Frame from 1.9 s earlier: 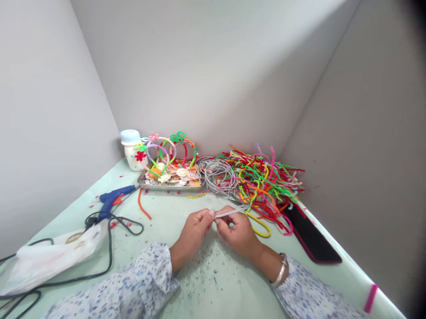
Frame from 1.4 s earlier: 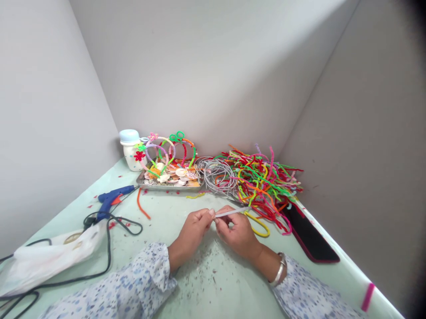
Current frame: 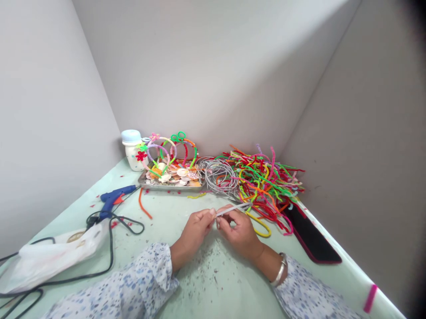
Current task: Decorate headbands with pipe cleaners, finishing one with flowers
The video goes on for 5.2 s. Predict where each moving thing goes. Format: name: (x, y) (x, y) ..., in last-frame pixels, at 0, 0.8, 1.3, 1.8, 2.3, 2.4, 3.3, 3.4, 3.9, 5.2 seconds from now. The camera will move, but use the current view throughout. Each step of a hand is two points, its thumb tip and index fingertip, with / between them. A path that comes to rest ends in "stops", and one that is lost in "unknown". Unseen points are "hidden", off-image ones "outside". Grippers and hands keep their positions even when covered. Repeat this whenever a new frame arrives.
thin silver metal headband: (238, 205) (233, 196) (233, 197) (235, 204) (235, 204) (235, 203) (229, 192) stops
pale pink pipe cleaner: (232, 209) (230, 200) (230, 201) (234, 209) (235, 209) (235, 209) (238, 203) (238, 202) (238, 202) (236, 199)
left hand: (217, 209)/(210, 227) (210, 206)/(211, 221) (211, 207)/(216, 219) (217, 211)/(218, 223) (216, 209)/(215, 221) (215, 210)/(214, 221) (215, 212)/(217, 212) stops
right hand: (219, 218)/(216, 218) (220, 215)/(217, 213) (217, 216)/(213, 217) (223, 211)/(217, 207) (228, 213)/(221, 211) (228, 213)/(221, 212) (228, 209)/(225, 217) stops

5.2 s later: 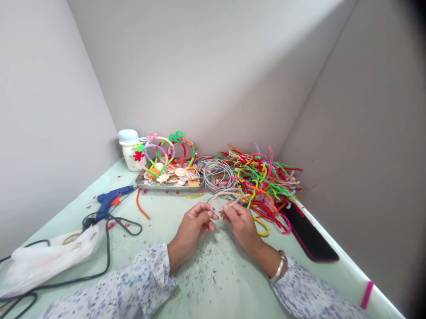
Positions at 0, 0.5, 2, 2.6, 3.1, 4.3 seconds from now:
thin silver metal headband: (226, 191) (225, 190) (224, 187) (221, 186) (218, 173) (210, 173)
pale pink pipe cleaner: (234, 198) (231, 198) (243, 233) (239, 222) (241, 225) (246, 203)
left hand: (213, 212)/(212, 210) (212, 211)/(212, 209) (215, 214)/(216, 212) (213, 214)/(216, 220) (214, 215)/(219, 216) (214, 213)/(217, 209)
right hand: (226, 206)/(224, 216) (217, 216)/(215, 207) (218, 218)/(211, 212) (217, 219)/(213, 216) (216, 220)/(215, 224) (218, 211)/(215, 217)

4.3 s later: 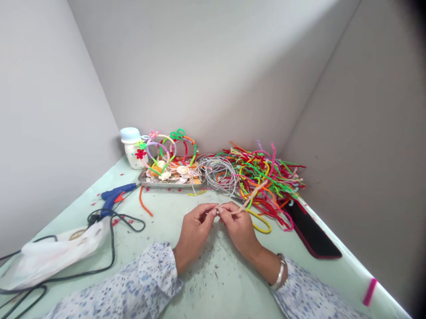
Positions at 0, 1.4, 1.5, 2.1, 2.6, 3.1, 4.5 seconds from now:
thin silver metal headband: (212, 170) (210, 169) (210, 169) (210, 167) (212, 168) (214, 169) (223, 175)
left hand: (216, 210)/(219, 206) (215, 208)/(217, 206) (215, 209)/(217, 206) (216, 208)/(216, 209) (215, 208)/(214, 208) (216, 209)/(216, 210) (214, 209)/(215, 216)

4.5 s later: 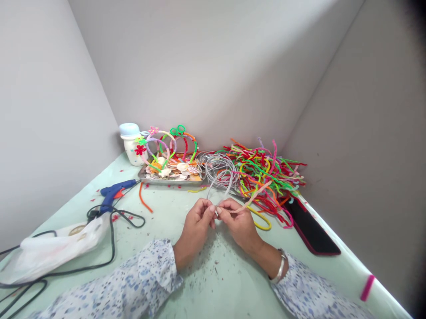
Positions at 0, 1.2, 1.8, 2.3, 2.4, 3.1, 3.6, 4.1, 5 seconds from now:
thin silver metal headband: (224, 172) (231, 181) (233, 182) (234, 184) (235, 184) (236, 184) (237, 185) (236, 187) (227, 190)
pale pink pipe cleaner: (248, 203) (249, 203) (249, 203) (249, 203) (249, 202) (249, 202) (250, 203) (252, 205) (233, 189)

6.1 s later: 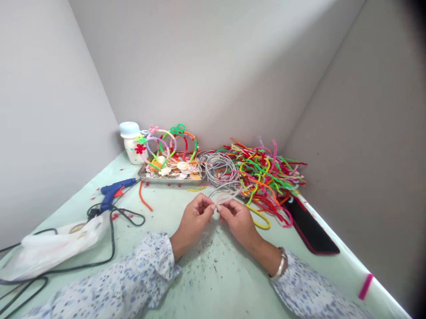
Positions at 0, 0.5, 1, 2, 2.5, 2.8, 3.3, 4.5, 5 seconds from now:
pale pink pipe cleaner: (234, 194) (233, 198) (234, 198) (234, 198) (234, 199) (234, 199) (233, 200) (226, 191) (230, 198)
left hand: (216, 205)/(214, 208) (216, 207)/(215, 209) (216, 208)/(215, 211) (217, 208)/(215, 212) (218, 209)/(217, 213) (218, 210)/(218, 214) (219, 212)/(218, 217) (215, 207)/(216, 209) (216, 208)/(217, 212)
right hand: (218, 206)/(218, 210) (218, 207)/(217, 209) (219, 207)/(218, 208) (220, 208)/(220, 208) (220, 208)/(220, 208) (221, 208)/(219, 208) (222, 210)/(219, 209) (221, 209)/(219, 197) (217, 217)/(210, 212)

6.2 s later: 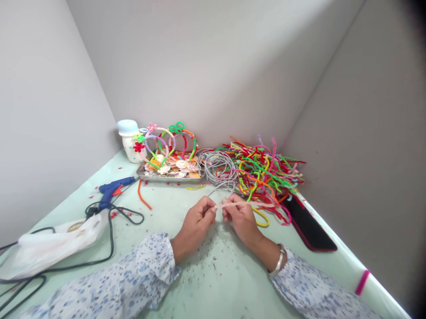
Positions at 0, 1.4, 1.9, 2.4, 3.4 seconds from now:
pale pink pipe cleaner: (245, 204) (243, 218) (245, 217) (249, 214) (248, 213)

